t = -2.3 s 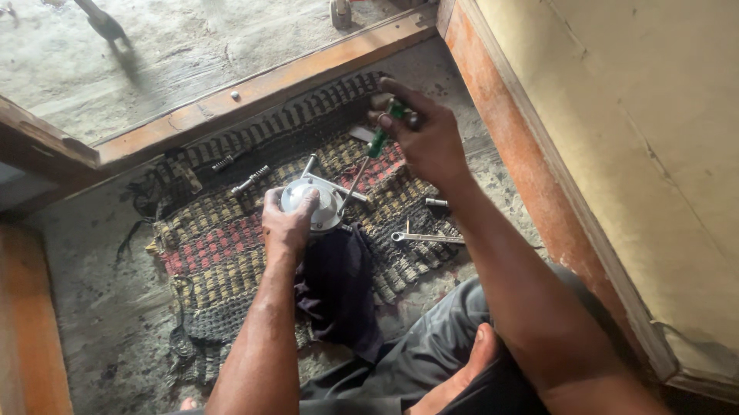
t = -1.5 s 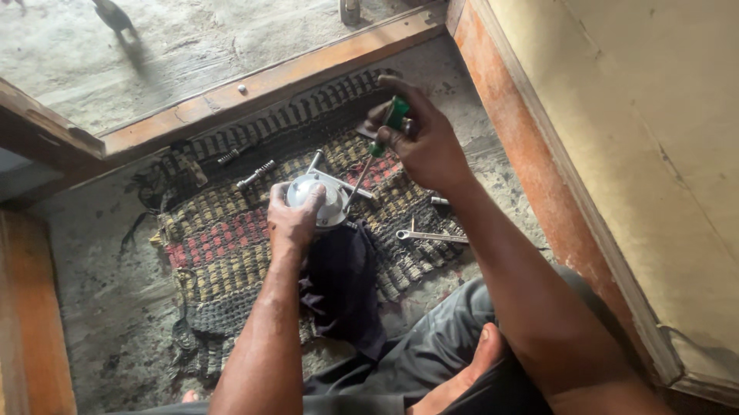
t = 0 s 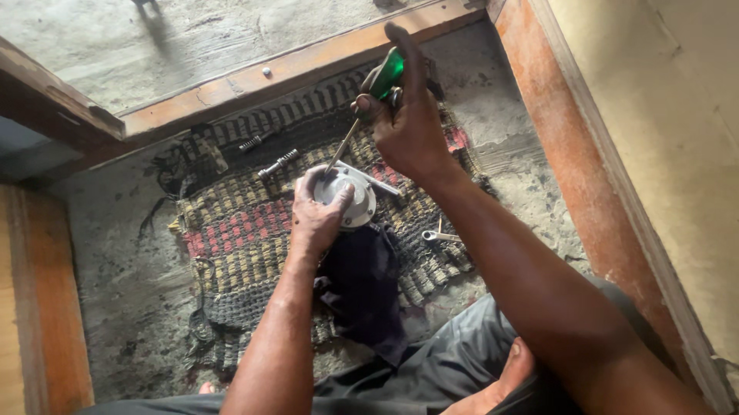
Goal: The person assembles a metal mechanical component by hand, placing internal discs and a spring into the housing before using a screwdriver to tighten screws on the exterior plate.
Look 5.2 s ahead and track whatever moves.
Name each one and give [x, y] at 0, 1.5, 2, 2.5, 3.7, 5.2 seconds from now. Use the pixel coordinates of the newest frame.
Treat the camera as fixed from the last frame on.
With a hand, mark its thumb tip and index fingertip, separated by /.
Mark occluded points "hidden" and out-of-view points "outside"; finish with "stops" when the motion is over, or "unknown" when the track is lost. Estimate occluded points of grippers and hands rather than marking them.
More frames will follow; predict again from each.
right hand: [363, 101]/[393, 30] [363, 78]/[359, 17] [365, 73]/[380, 29] [366, 62]/[372, 12] [360, 71]/[361, 22] [359, 83]/[378, 36]

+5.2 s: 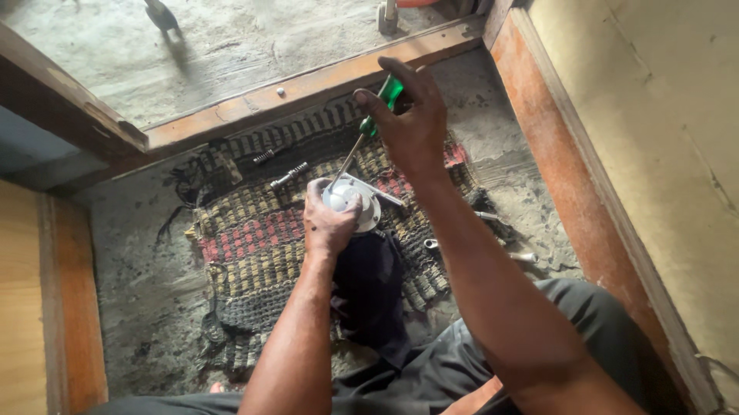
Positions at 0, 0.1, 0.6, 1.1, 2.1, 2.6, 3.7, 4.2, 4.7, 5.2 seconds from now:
green-handled screwdriver: [365, 134] [365, 130] [364, 133] [355, 131] [380, 125] [418, 170] [416, 168] [417, 171] [410, 183] [413, 187]
right hand: [366, 103]/[383, 62] [375, 94]/[379, 57] [368, 100]/[371, 53] [346, 103]/[360, 62] [387, 96]/[403, 44] [428, 146]/[441, 101] [435, 146]/[438, 105] [426, 151]/[436, 119] [414, 170]/[417, 175] [414, 197]/[419, 185]

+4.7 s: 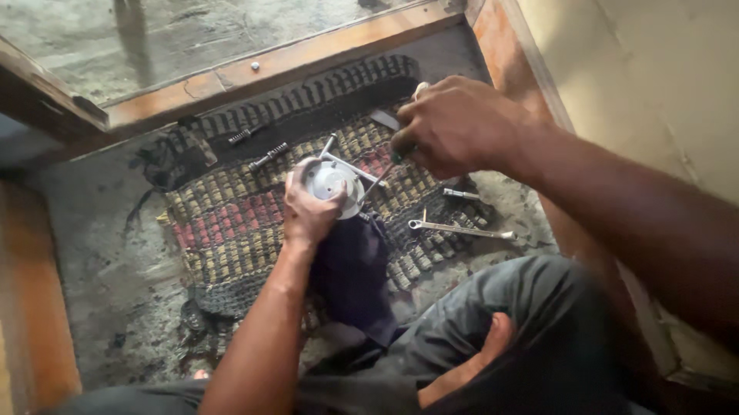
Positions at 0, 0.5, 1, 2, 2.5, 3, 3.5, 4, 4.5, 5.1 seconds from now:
green-handled screwdriver: [395, 160] [397, 164] [393, 182] [400, 146] [394, 139] stops
left hand: [341, 185]/[316, 160] [341, 189]/[319, 162] [336, 186]/[317, 162] [354, 180]/[354, 170] [357, 183]/[363, 176] [355, 183]/[359, 179] [357, 185]/[358, 179] [359, 184]/[359, 180] [360, 183]/[359, 179] [354, 179]/[349, 156]
right hand: [399, 147]/[401, 152] [399, 174]/[403, 162] [387, 187]/[423, 187] [414, 132]/[433, 78] [405, 123]/[420, 80] [409, 127]/[409, 80] [398, 119]/[425, 74] [411, 105]/[413, 57] [405, 123]/[416, 85] [400, 109]/[403, 67]

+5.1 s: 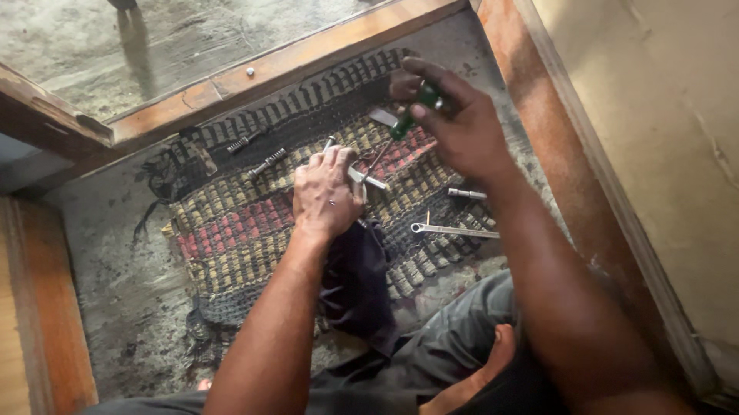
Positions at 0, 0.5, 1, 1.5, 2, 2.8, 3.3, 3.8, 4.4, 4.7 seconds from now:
green-handled screwdriver: [395, 135] [404, 137] [407, 135] [401, 144] [414, 150] [422, 155] [435, 156] [429, 159] [434, 161] [430, 156]
left hand: [356, 177]/[350, 153] [354, 180]/[346, 149] [354, 177]/[344, 150] [364, 191]/[320, 148] [365, 196]/[335, 160] [367, 198]/[340, 164] [365, 200]/[343, 164] [365, 200]/[342, 163] [364, 197]/[342, 163] [366, 192]/[345, 159]
right hand: [399, 104]/[402, 55] [406, 104]/[420, 75] [423, 119]/[439, 98] [405, 140]/[416, 136] [434, 132]/[442, 130] [434, 140]/[454, 140] [458, 128]/[475, 146] [441, 137]/[449, 153] [450, 143]/[475, 140] [469, 152]/[468, 141]

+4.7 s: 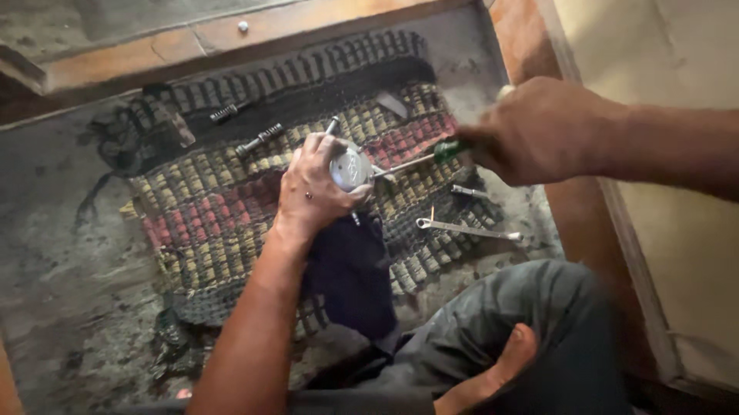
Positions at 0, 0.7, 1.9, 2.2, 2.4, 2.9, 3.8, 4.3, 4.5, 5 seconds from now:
green-handled screwdriver: [439, 153] [443, 162] [423, 152] [401, 118] [409, 126] [416, 122] [412, 111] stops
round silver metal housing with tubes: [348, 168] [346, 173] [342, 171] [331, 175] [337, 175] stops
left hand: [366, 185]/[346, 148] [366, 190]/[347, 152] [361, 189]/[345, 152] [356, 195]/[344, 144] [356, 201]/[352, 148] [358, 199]/[350, 149] [357, 195]/[344, 150] stops
right hand: [483, 154]/[477, 141] [445, 162]/[454, 162] [425, 147]/[419, 138] [419, 103]/[428, 71] [431, 107]/[442, 73] [433, 106]/[439, 63] [428, 95]/[457, 44] [431, 89]/[451, 42] [435, 89]/[451, 43] [426, 84]/[446, 43]

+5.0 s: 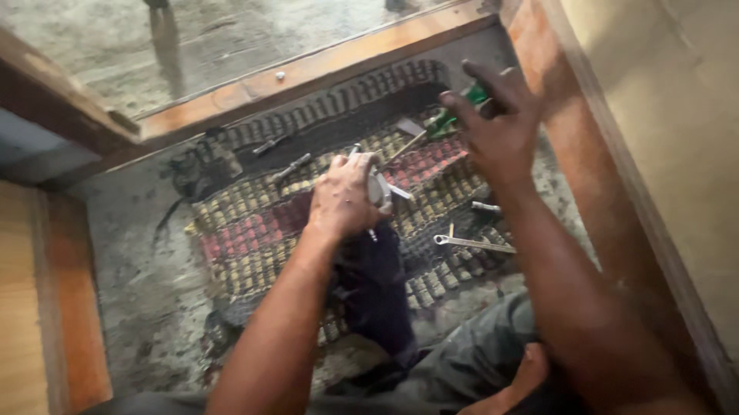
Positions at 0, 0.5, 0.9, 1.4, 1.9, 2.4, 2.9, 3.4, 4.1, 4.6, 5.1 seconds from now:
green-handled screwdriver: [432, 129] [431, 120] [438, 126] [424, 130] [423, 125] [425, 136] [422, 135] [413, 142] [414, 151] [461, 144] [479, 139]
round silver metal housing with tubes: [368, 190] [372, 185] [373, 190] [369, 191] [370, 190] [372, 189] [368, 191] [367, 188] [366, 188] [359, 188] [332, 183]
left hand: [388, 207]/[375, 157] [389, 203]/[377, 153] [392, 209]/[378, 160] [389, 210]/[375, 159] [387, 208]/[375, 160] [391, 205]/[379, 157] [389, 209]/[373, 146] [386, 199]/[373, 141] [384, 202]/[371, 138] [374, 197]/[331, 182] [316, 172]/[310, 156]
right hand: [441, 102]/[460, 62] [441, 104]/[457, 57] [455, 106]/[471, 39] [427, 112]/[445, 61] [437, 100]/[447, 59] [435, 146]/[432, 105] [424, 135]/[453, 124] [435, 145]/[443, 140] [423, 150]/[432, 143] [502, 126]/[512, 109] [538, 121]/[533, 109]

